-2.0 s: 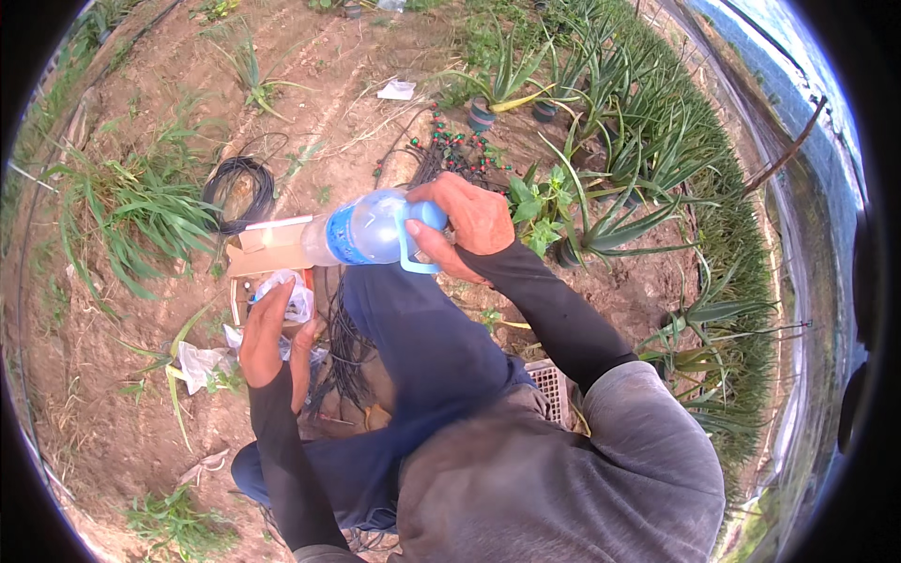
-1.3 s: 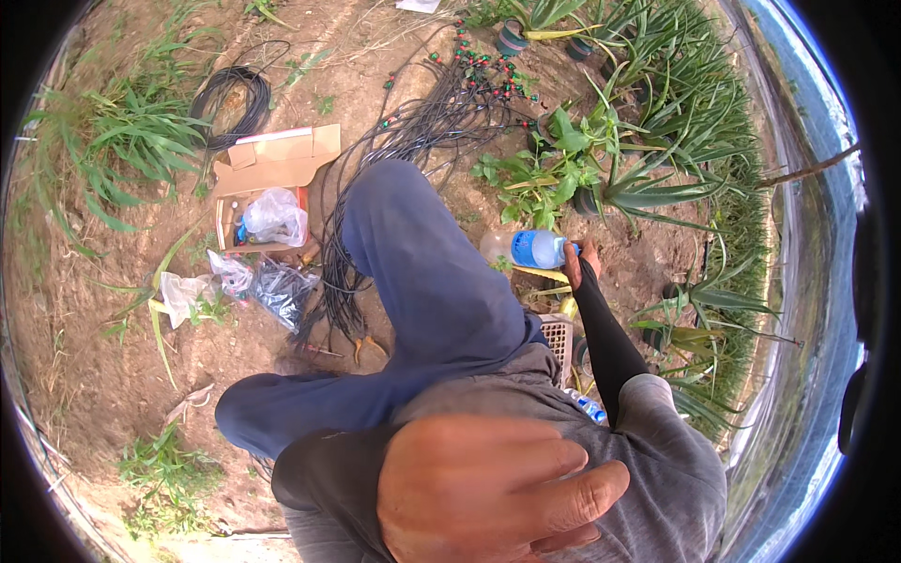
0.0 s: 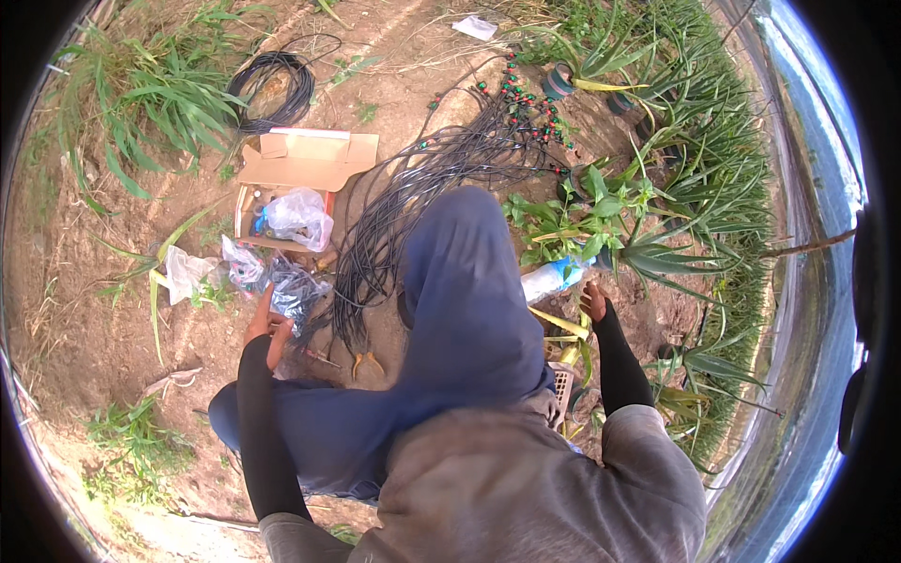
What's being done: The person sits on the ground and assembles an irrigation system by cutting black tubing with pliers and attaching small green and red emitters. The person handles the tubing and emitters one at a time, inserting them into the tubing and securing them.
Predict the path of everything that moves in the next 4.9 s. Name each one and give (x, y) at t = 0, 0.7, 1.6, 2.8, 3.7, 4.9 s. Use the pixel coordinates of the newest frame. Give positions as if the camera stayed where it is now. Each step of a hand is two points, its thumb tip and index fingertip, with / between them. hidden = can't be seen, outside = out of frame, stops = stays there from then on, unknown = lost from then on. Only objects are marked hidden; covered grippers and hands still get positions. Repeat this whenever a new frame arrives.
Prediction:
left hand: (291, 323)/(271, 287) (303, 348)/(293, 313) stops
right hand: (591, 282)/(584, 284) (504, 207)/(508, 181) (485, 191)/(492, 188) (486, 191)/(493, 188) (488, 189)/(502, 170) (489, 191)/(495, 185)

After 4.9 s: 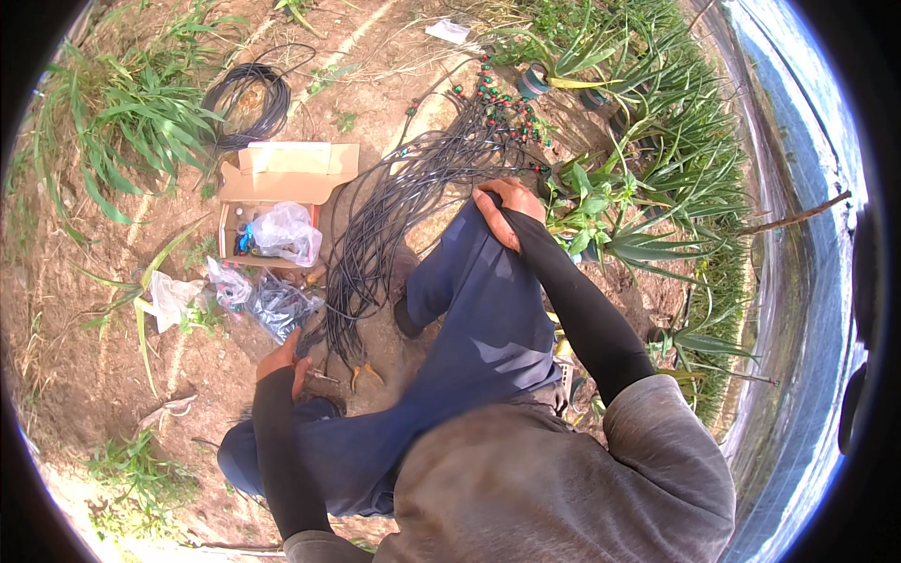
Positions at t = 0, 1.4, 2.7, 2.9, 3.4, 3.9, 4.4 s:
left hand: (306, 363)/(296, 330) (308, 362)/(296, 328) (310, 358)/(298, 325) (312, 355)/(299, 329) (248, 346)/(248, 360) (240, 356)/(226, 344) (252, 350)/(238, 337)
right hand: (481, 194)/(485, 188) (481, 191)/(485, 185) (485, 188)/(490, 182) (487, 186)/(495, 178) (488, 182)/(497, 175) (486, 179)/(493, 170) (484, 174)/(491, 166)

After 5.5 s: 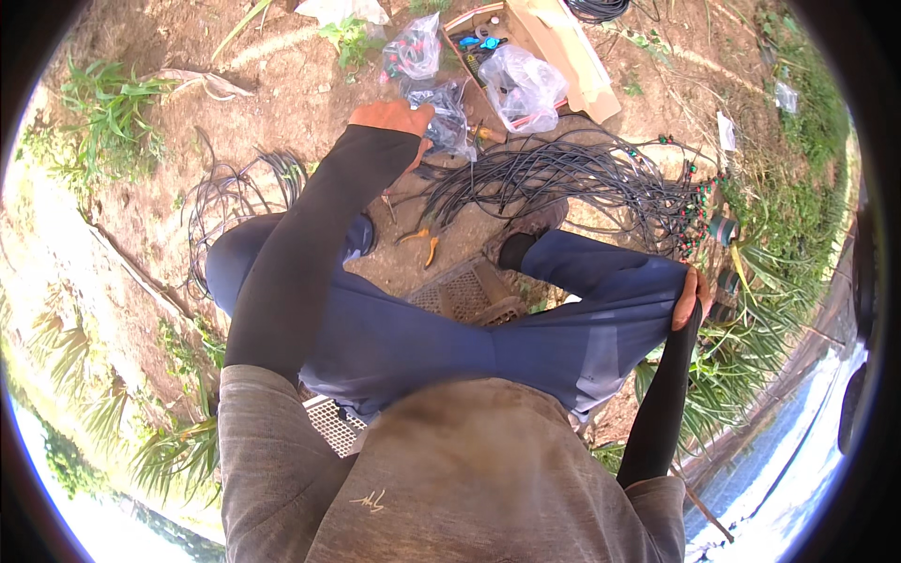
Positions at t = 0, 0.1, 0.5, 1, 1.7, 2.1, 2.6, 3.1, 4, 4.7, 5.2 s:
long loosely coiled black tubing: (239, 200) (239, 200) (239, 200) (239, 200) (239, 200) (239, 200) (202, 264) (180, 246) (346, 135) (334, 98) (329, 6)
left hand: (423, 143)/(419, 119) (424, 143)/(420, 119) (425, 145)/(420, 122) (429, 150)/(423, 128) (345, 39)/(341, 54) (337, 256)/(329, 255) (322, 256)/(322, 264) (163, 265)/(175, 246) (304, 152)/(308, 148) (464, 185)/(459, 174) (461, 159)/(452, 155)
right hand: (694, 269)/(694, 266) (695, 271)/(694, 267) (694, 272)/(693, 267) (695, 268)/(690, 265) (705, 255)/(708, 246) (711, 244)/(709, 238) (707, 238)/(705, 236) (680, 234)/(690, 222) (516, 175)/(463, 169) (521, 136)/(493, 144) (500, 105)/(501, 103)

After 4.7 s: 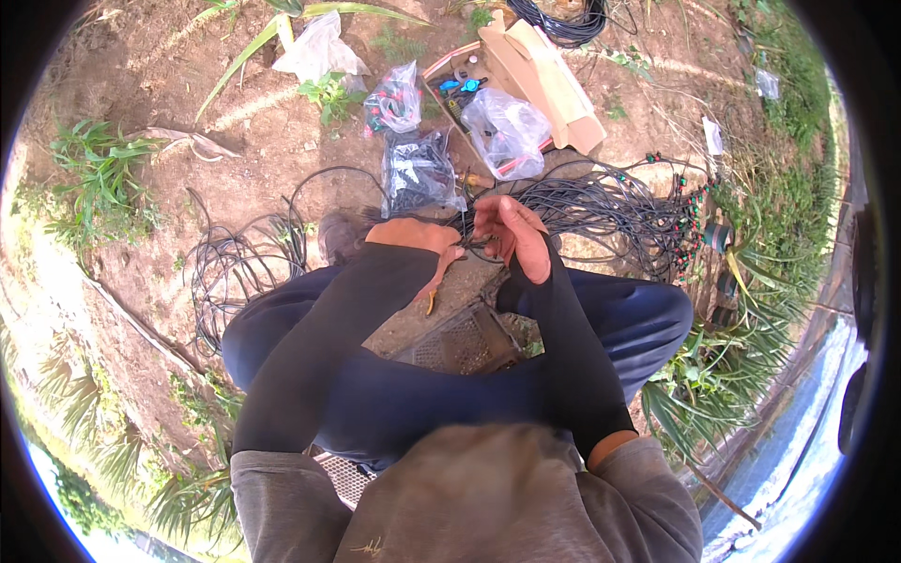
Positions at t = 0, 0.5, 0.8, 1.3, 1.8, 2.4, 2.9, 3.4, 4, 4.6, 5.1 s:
long loosely coiled black tubing: (317, 225) (294, 122) (287, 86) (267, 157) (482, 231) (526, 382) (522, 402) (522, 417) (525, 437) (433, 264) (251, 222)
small black tubing connector: hidden hidden hidden hidden (515, 261) (519, 360) (513, 378) (508, 387) (505, 404) (441, 257) (451, 194)
left hand: (455, 257)/(449, 243) (450, 233)/(441, 229) (446, 230)/(445, 216) (435, 178)/(438, 177) (470, 209)/(468, 216) (501, 365)/(505, 357) (496, 380)/(504, 378) (493, 393)/(499, 383) (480, 410)/(505, 402) (430, 274)/(429, 261) (441, 205)/(441, 196)
right hand: (507, 198)/(481, 206) (486, 145)/(487, 142) (487, 143)/(489, 140) (504, 154)/(506, 153) (530, 264)/(519, 255) (531, 366)/(530, 357) (524, 387)/(524, 381) (521, 395)/(525, 393) (512, 407)/(511, 406) (498, 312)/(496, 300) (431, 328)/(431, 315)

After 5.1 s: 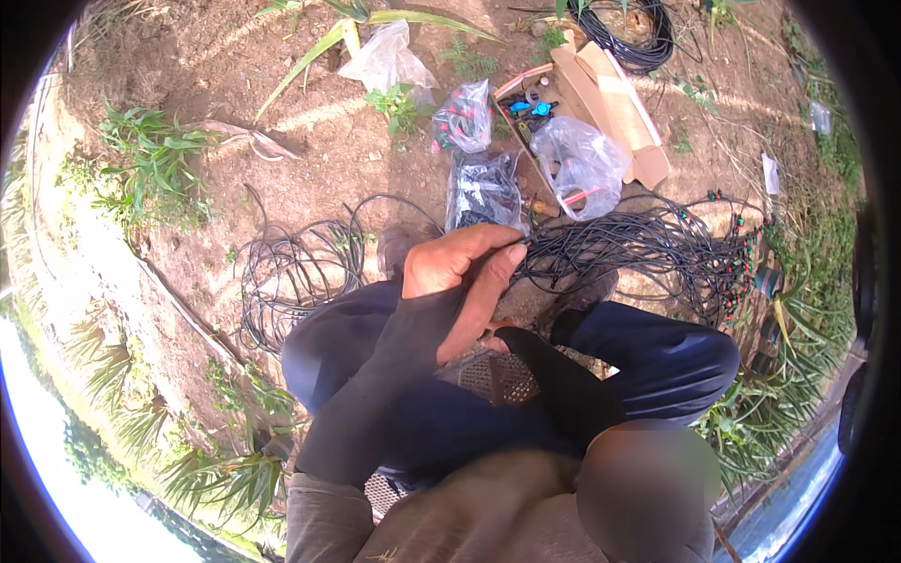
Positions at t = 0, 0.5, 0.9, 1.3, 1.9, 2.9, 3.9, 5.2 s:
long loosely coiled black tubing: (324, 267) (273, 245) (291, 312) (297, 360) (411, 389) (450, 370) (450, 365) (454, 360)
small black tubing connector: (529, 241) (519, 223) (517, 223) (541, 301) (579, 396) (558, 412) (546, 447) (547, 446)
pliers with yellow and black handles: (501, 327) (515, 332) (526, 335) (598, 319) (606, 395) (566, 423) (552, 448) (549, 448)
left hand: (518, 252)/(518, 240) (507, 236)/(508, 223) (507, 230)/(513, 228) (529, 308)/(533, 308) (569, 407)/(573, 392) (542, 422)/(546, 405) (532, 457)/(531, 453) (541, 454)/(535, 457)
right hand: (481, 351)/(482, 337) (528, 380)/(532, 372) (532, 370)/(536, 361) (592, 347)/(588, 325) (595, 433)/(594, 402) (553, 458)/(571, 418) (545, 471)/(550, 438) (543, 477)/(541, 446)

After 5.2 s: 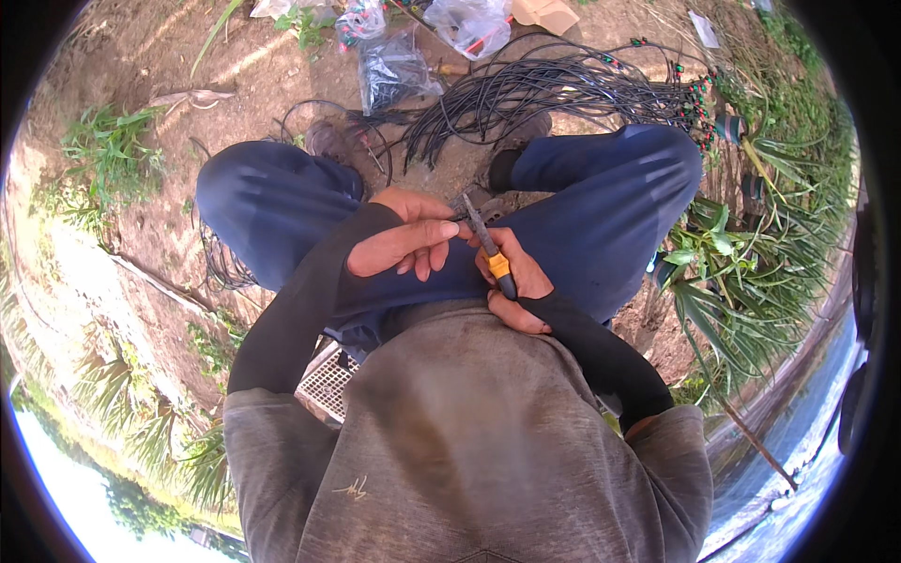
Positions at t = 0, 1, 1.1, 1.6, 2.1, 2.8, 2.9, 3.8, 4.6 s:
small black tubing connector: (466, 217) (476, 188) (476, 188) (475, 191) (467, 206) (465, 199) (464, 201) (469, 215) (471, 199)
pliers with yellow and black handles: (494, 256) (502, 239) (503, 239) (496, 244) (497, 247) (494, 248) (492, 250) (504, 252) (499, 253)
left hand: (458, 222)/(461, 242) (457, 206)/(462, 185) (456, 205)/(462, 184) (464, 192)/(457, 212) (455, 194)/(449, 225) (454, 209)/(452, 210) (451, 212)/(450, 207) (454, 216)/(467, 235) (448, 216)/(453, 201)
right hand: (498, 297)/(477, 245) (505, 295)/(481, 238) (506, 295)/(481, 237) (496, 293)/(478, 242) (502, 275)/(488, 221) (499, 303)/(472, 246) (496, 303)/(470, 248) (510, 283)/(490, 229) (500, 299)/(478, 250)

